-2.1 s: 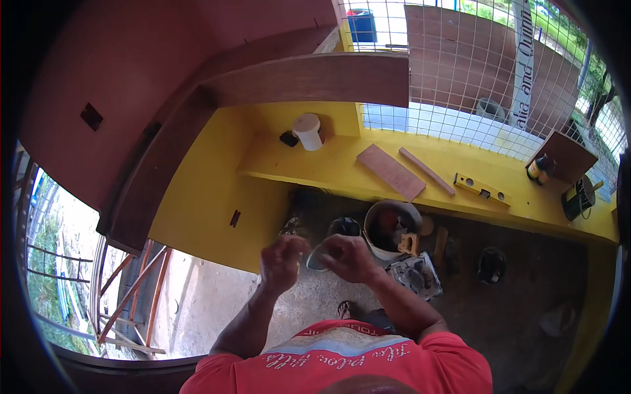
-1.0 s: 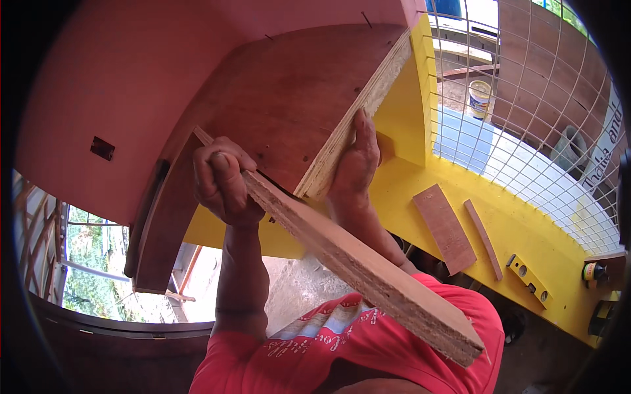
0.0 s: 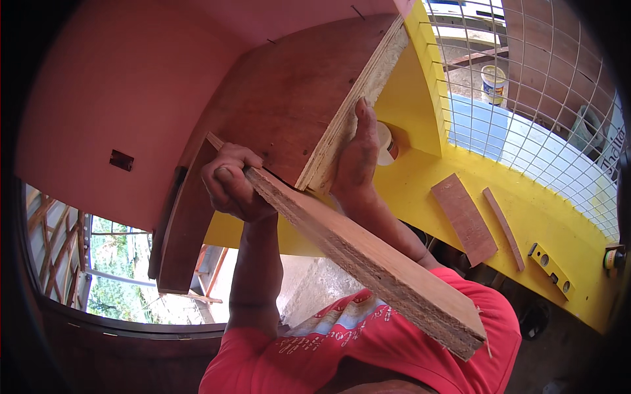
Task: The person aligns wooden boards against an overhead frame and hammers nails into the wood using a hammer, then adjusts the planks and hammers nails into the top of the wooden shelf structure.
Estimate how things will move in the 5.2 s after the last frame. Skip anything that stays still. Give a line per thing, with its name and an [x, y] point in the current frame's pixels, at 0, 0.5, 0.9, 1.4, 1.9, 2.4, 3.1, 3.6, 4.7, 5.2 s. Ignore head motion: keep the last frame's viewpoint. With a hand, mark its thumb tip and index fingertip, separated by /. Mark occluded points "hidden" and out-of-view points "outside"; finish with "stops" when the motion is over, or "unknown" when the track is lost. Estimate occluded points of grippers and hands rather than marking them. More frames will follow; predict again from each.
metal nail: hidden hidden hidden hidden hidden [240, 114] [250, 118] [242, 125] [258, 192] [271, 185]
left hand: [226, 168]/[241, 163] [210, 154]/[227, 161] [216, 146]/[236, 155] [251, 117]/[263, 135] [170, 168]/[189, 145] [221, 119]/[237, 133] [247, 118]/[264, 143] [240, 126]/[256, 123] [248, 197]/[250, 199] [261, 194]/[262, 194]
right hand: [367, 104]/[346, 97] [343, 123]/[326, 109] [332, 131]/[326, 109] [319, 119]/[324, 97] [327, 116]/[327, 91] [323, 119]/[331, 93] [317, 148]/[328, 100] [308, 166]/[309, 110] [325, 161]/[324, 108] [335, 156]/[333, 113]

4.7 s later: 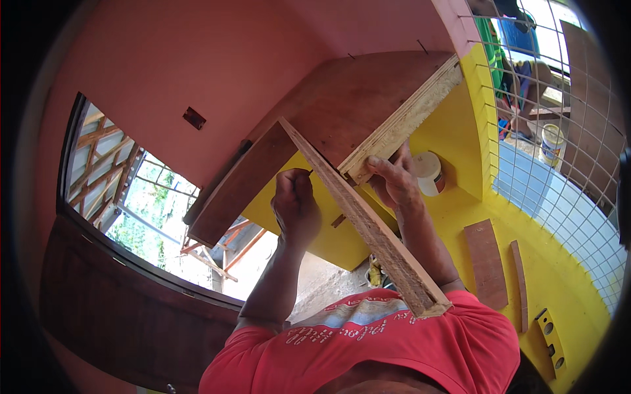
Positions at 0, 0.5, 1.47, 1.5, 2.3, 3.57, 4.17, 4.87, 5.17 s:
claw hammer with wooden handle: [214, 179] [214, 179] [214, 179] [214, 179] [214, 179] hidden [341, 251] [348, 274] [359, 267]
metal nail: [311, 172] [324, 170] hidden hidden hidden hidden [333, 171] [330, 173] [321, 177]
left hand: [302, 174]/[302, 176] [312, 174]/[313, 175] [342, 171]/[329, 152] [342, 172]/[328, 151] [346, 183]/[331, 137] [188, 236]/[193, 220] [322, 267]/[320, 253] [330, 252]/[323, 240] [339, 252]/[333, 240]
right hand: [371, 162]/[382, 122] [379, 160]/[388, 128] [355, 225]/[348, 214] [353, 208]/[343, 196] [340, 172]/[332, 151] [355, 165]/[346, 158] [367, 163]/[362, 157] [368, 168]/[355, 163] [359, 170]/[344, 162]

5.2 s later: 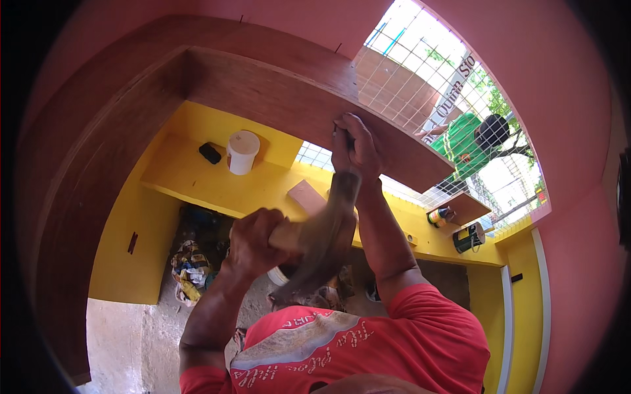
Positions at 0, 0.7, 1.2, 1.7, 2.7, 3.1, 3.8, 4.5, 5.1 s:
claw hammer with wooden handle: [298, 238] [282, 77] [298, 65] [304, 65] [253, 161] [354, 98] [265, 245] [283, 207] [287, 304]
left hand: [286, 230]/[279, 218] [278, 107]/[272, 75] [276, 102]/[269, 78] [283, 107]/[270, 84] [253, 171]/[242, 150] [294, 148]/[249, 106] [281, 225]/[262, 222] [274, 212]/[277, 222] [276, 246]/[270, 247]
right hand: [338, 125]/[345, 116] [345, 126]/[341, 115] [374, 128]/[335, 108] [362, 133]/[349, 108] [345, 133]/[362, 120] [345, 134]/[362, 119] [347, 120]/[351, 106] [318, 122]/[337, 98] [346, 128]/[368, 107]

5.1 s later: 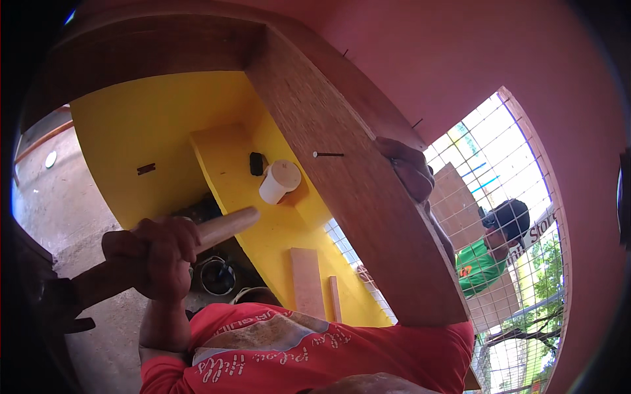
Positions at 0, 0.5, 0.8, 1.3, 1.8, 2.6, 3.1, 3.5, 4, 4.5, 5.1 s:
claw hammer with wooden handle: [123, 273] [207, 205] [126, 251] [253, 194] [233, 192] [220, 208] [139, 251] [161, 233] [255, 193] [156, 275] [121, 295]
left hand: [187, 237]/[182, 233] [216, 218]/[210, 221] [179, 236]/[175, 231] [243, 222]/[232, 212] [255, 208]/[246, 208] [245, 217]/[238, 219] [242, 214]/[239, 202] [254, 208]/[253, 203] [262, 204]/[264, 200] [159, 287]/[156, 278] [119, 308]/[113, 302]
right hand: [358, 183]/[393, 164] [349, 173]/[378, 157] [357, 177]/[385, 160] [352, 166]/[370, 154] [360, 164]/[385, 148] [352, 166]/[384, 148] [359, 184]/[396, 163] [369, 186]/[383, 160] [349, 178]/[379, 156] [274, 259]/[289, 241] [386, 256]/[385, 235]

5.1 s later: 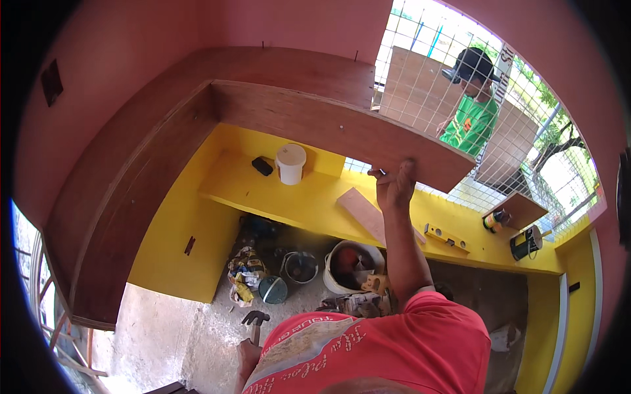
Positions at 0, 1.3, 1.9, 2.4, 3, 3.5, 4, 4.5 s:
claw hammer with wooden handle: [255, 335] [264, 317] [249, 313] [229, 308] [338, 15] [330, 43] [338, 33] [327, 26]
left hand: [261, 345]/[254, 346] [267, 328]/[257, 331] [264, 322]/[253, 327] [235, 320]/[230, 332] [347, 22]/[330, 18] [344, 43]/[328, 37] [349, 46]/[334, 40] [344, 37]/[327, 30]
right hand: [410, 161]/[399, 146] [356, 164]/[349, 164] [348, 106]/[332, 111] [350, 84]/[337, 79] [351, 71]/[343, 72] stops

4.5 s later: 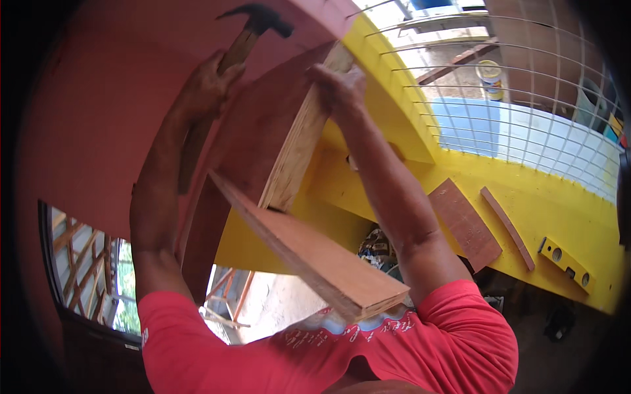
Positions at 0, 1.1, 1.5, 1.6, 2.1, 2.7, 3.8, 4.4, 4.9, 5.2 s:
claw hammer with wooden handle: [222, 77] [191, 222] [217, 254] [223, 256] [291, 277] [321, 274] [276, 277] [401, 297] [468, 259] [458, 191]
left hand: [247, 65]/[239, 67] [209, 223]/[214, 234] [219, 241]/[228, 252] [223, 243]/[232, 253] [293, 272]/[296, 274] [328, 280]/[328, 278] [280, 288]/[287, 280] [316, 253]/[331, 229] [264, 190]/[283, 169] [261, 194]/[276, 173]
right hand: [313, 67]/[325, 63] [295, 61]/[305, 67] [302, 65]/[319, 61] [312, 63]/[325, 62] [334, 47]/[335, 48] [374, 47]/[375, 51] [424, 124]/[397, 110] [369, 313]/[381, 301] [486, 230]/[475, 237] [467, 167]/[456, 178]

